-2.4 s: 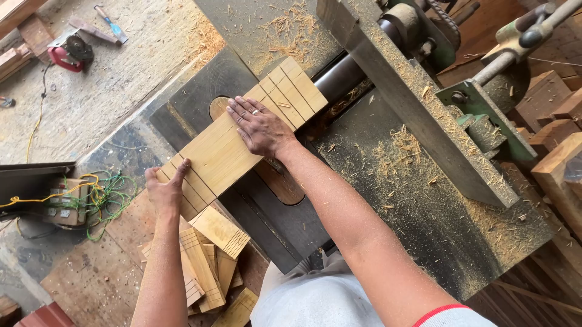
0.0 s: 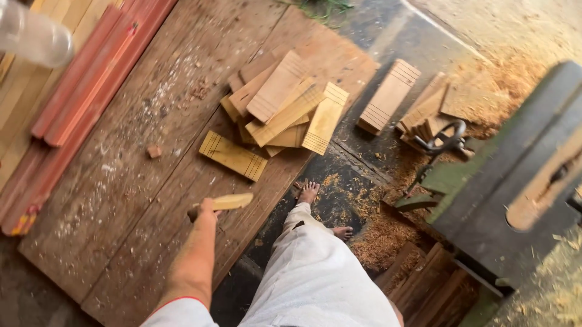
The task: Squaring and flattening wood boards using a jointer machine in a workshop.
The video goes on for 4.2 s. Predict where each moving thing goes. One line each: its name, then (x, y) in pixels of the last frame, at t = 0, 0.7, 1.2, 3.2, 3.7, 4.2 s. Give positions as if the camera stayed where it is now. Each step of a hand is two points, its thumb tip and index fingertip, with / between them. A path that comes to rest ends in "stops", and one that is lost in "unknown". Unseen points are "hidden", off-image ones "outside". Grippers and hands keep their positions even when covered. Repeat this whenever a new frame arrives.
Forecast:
yellow wooden board with dark lines: (224, 203) (296, 97) (346, 102) stops
left hand: (219, 201)/(209, 202) (245, 154)/(241, 159) (323, 153)/(322, 153) outside outside outside
right hand: (372, 318)/(380, 308) (381, 303)/(386, 301) outside outside outside outside

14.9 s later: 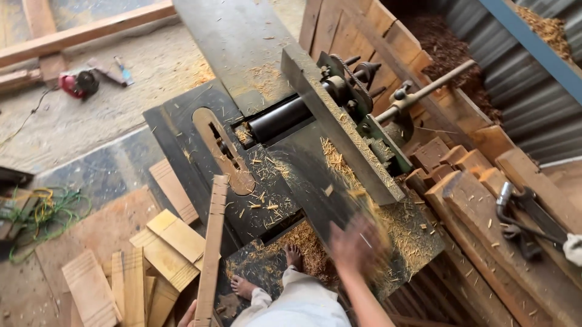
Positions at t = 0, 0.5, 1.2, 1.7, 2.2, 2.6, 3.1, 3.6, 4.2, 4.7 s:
pinkish wooden board with dark lines: hidden hidden (196, 273) (248, 245) (238, 213) (224, 192) (217, 182) (214, 183) (215, 180) (217, 175)
right hand: (338, 225)/(362, 211) (261, 185)/(269, 159) (317, 183)/(329, 163) (320, 273)/(333, 249) (255, 204)/(253, 179) (239, 181)/(236, 158) (228, 172)/(231, 146) (221, 173)/(227, 146) (219, 171)/(226, 143) (221, 167)/(228, 139)

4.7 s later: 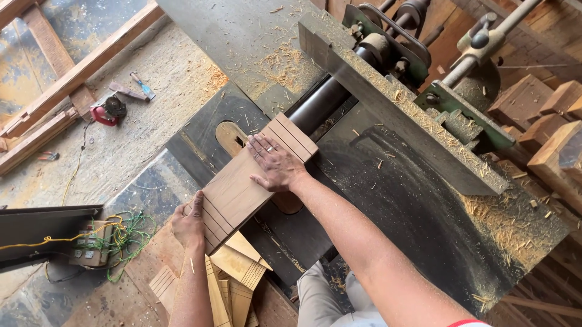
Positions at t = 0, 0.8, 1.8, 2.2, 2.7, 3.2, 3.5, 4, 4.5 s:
pinkish wooden board with dark lines: (249, 183) (250, 174) (240, 165) (238, 220) (265, 222) (250, 200) (246, 196) (240, 191) (237, 188)
left hand: (202, 194)/(194, 207) (202, 189)/(195, 204) (195, 186)/(190, 202) (189, 242)/(178, 255) (217, 233)/(203, 244) (206, 207)/(196, 218) (201, 203)/(192, 216) (196, 199)/(186, 213) (193, 194)/(186, 208)
right hand: (251, 175)/(251, 141) (250, 169)/(249, 134) (241, 157)/(235, 124) (237, 214)/(233, 180) (267, 213)/(266, 184) (253, 189)/(254, 161) (248, 185)/(249, 156) (242, 181)/(241, 152) (238, 177)/(238, 148)

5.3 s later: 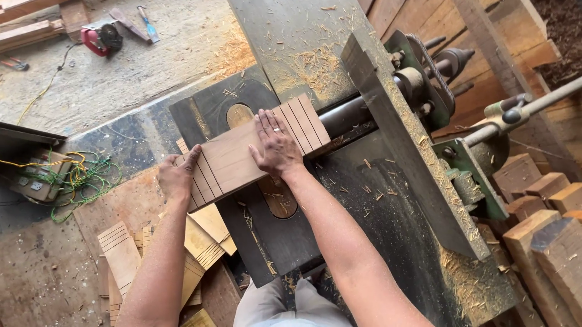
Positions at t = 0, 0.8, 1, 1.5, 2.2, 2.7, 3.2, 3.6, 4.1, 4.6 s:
pinkish wooden board with dark lines: (250, 153) (246, 144) (247, 159) (284, 240) (271, 200) (270, 193) (272, 191) (276, 197) (277, 192) (273, 190)
left hand: (199, 150)/(185, 162) (197, 148)/(178, 157) (192, 167)/(175, 175) (239, 243)/(208, 241) (231, 202)/(211, 208) (230, 193)/(208, 199) (231, 185)/(211, 195) (230, 192)/(211, 203) stops
right hand: (252, 145)/(260, 114) (247, 135)/(252, 104) (243, 156)/(248, 123) (294, 232)/(299, 205) (290, 195)/(290, 176) (290, 191)/(290, 172) (284, 190)/(290, 167) (279, 191)/(287, 163) (275, 189)/(282, 159) (273, 186)/(280, 156)

